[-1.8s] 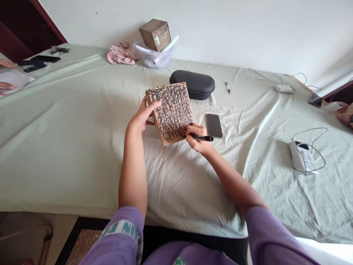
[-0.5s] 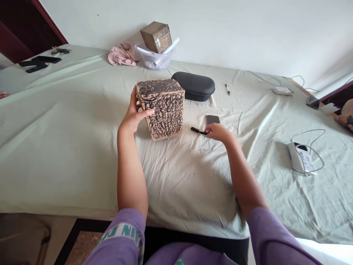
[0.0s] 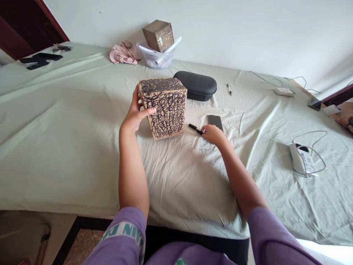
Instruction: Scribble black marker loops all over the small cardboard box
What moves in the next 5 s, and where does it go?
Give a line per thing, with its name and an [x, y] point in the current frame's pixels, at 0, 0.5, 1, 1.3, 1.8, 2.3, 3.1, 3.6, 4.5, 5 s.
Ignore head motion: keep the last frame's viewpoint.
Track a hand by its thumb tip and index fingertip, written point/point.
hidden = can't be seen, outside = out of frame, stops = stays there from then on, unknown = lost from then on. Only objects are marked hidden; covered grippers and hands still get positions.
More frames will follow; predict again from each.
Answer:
small cardboard box with black scribbles: [164, 107] [164, 107] [164, 107] [164, 108] [162, 106] [161, 107] [163, 105] [169, 106] [177, 99] [176, 100]
black marker: [205, 135] [204, 136] [199, 141] [199, 139] [202, 139] [197, 138] [201, 142] stops
smartphone: [215, 124] [215, 124] [215, 124] [215, 124] [215, 124] [215, 124] [212, 125] [205, 116] [174, 126] [171, 129]
left hand: [156, 110]/[143, 84] [155, 111]/[144, 84] [155, 110]/[144, 85] [155, 110]/[141, 84] [153, 107]/[140, 84] [152, 108]/[138, 85] [154, 107]/[140, 85] [160, 109]/[145, 84] [166, 110]/[153, 85] [164, 109]/[153, 85]
right hand: [205, 136]/[201, 132] [204, 136]/[199, 134] [199, 140]/[194, 139] [198, 137]/[195, 134] [202, 138]/[199, 137] [194, 137]/[192, 135] [206, 128]/[213, 123] [209, 108]/[194, 112] [187, 115]/[163, 121] [177, 118]/[158, 127]

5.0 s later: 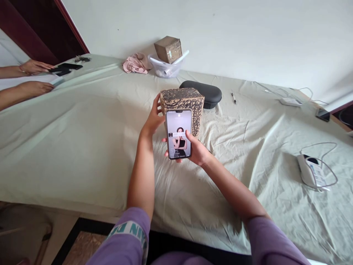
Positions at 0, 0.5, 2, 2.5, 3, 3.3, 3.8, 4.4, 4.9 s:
small cardboard box with black scribbles: [183, 107] [175, 113] [193, 107] [200, 111] [210, 110] [204, 107] [185, 140] [172, 128] [170, 125]
smartphone: [179, 134] [202, 119] [226, 140] [226, 140] hidden hidden hidden [216, 133] [212, 133]
left hand: [172, 115]/[162, 93] [168, 116]/[156, 93] [165, 127]/[157, 92] [174, 139]/[158, 74] [177, 122]/[174, 79] [170, 106]/[171, 92] [164, 98]/[176, 83] [162, 96]/[162, 87] [157, 96]/[158, 86]
right hand: [185, 124]/[166, 132] [213, 110]/[189, 115] [213, 138]/[239, 92] [253, 127]/[244, 88] [252, 103]/[231, 98] [248, 117]/[235, 95] [223, 145]/[205, 108] [210, 135]/[223, 129] [212, 128]/[212, 129]

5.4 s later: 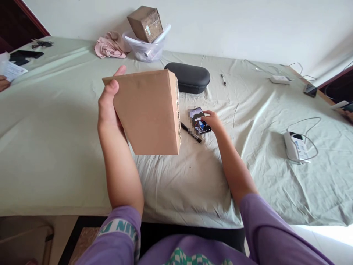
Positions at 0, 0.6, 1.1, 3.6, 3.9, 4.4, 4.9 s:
small cardboard box with black scribbles: [148, 113] [146, 111] [145, 111] [162, 101] [162, 112] [173, 103] [153, 92]
left hand: [115, 80]/[123, 67] [109, 80]/[121, 69] [107, 79]/[120, 69] [127, 90]/[133, 95] [132, 106]/[130, 78] [158, 132]/[137, 48] [149, 119]/[113, 45]
right hand: [201, 119]/[201, 113] [200, 116]/[200, 114] [201, 117]/[201, 114] [182, 130]/[187, 96] [208, 118]/[201, 84] [195, 138]/[188, 90] [189, 122]/[188, 108]

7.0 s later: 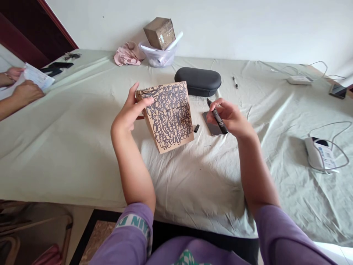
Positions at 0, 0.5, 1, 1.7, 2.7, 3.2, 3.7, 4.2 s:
black marker: [217, 117] [200, 142] [198, 142] [204, 134] [199, 145] [194, 146] [195, 145] [198, 140]
left hand: [154, 99]/[141, 83] [149, 98]/[142, 91] [149, 97]/[140, 91] [148, 97]/[142, 90] [154, 106]/[144, 79] stops
right hand: [207, 122]/[211, 113] [184, 138]/[183, 140] [185, 140]/[186, 146] [191, 130]/[189, 133] [199, 139]/[197, 139] [196, 143]/[190, 141] [197, 142]/[192, 143] [198, 142]/[196, 138]

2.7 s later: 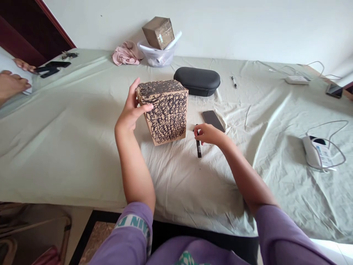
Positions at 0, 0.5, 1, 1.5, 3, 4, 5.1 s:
small cardboard box with black scribbles: [164, 111] [164, 111] [164, 111] [163, 111] [163, 111] [163, 111] [173, 96]
black marker: [199, 144] [194, 145] [194, 145] [197, 140] [198, 133] [199, 128] [206, 132]
black marker cap: [195, 127] [195, 127] [195, 127] [196, 125] [195, 121] [195, 119] hidden
left hand: [154, 105]/[143, 78] [153, 106]/[142, 79] [154, 105]/[142, 80] [153, 106]/[142, 79] [150, 109]/[140, 81] [152, 108]/[138, 80] [143, 108]/[134, 66]
right hand: [198, 138]/[196, 138] [195, 142]/[190, 140] [197, 142]/[192, 143] [197, 141]/[196, 137] [202, 137]/[196, 136] [196, 130]/[196, 123] [211, 117]/[223, 82]

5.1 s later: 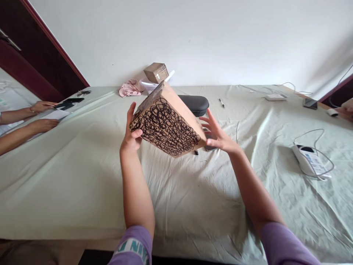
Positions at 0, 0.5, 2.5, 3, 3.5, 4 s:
small cardboard box with black scribbles: [167, 121] [163, 123] hidden [167, 123] [156, 125] [166, 121]
smartphone: [210, 141] [205, 136] [152, 148] [156, 143] [172, 134] [218, 137]
left hand: [143, 133]/[136, 103] [151, 130]/[136, 105] unknown
right hand: [199, 135]/[207, 108] [199, 144]/[208, 133] [160, 133]/[147, 138] [162, 130]/[149, 135] [173, 122]/[168, 127] [224, 132]/[220, 136]

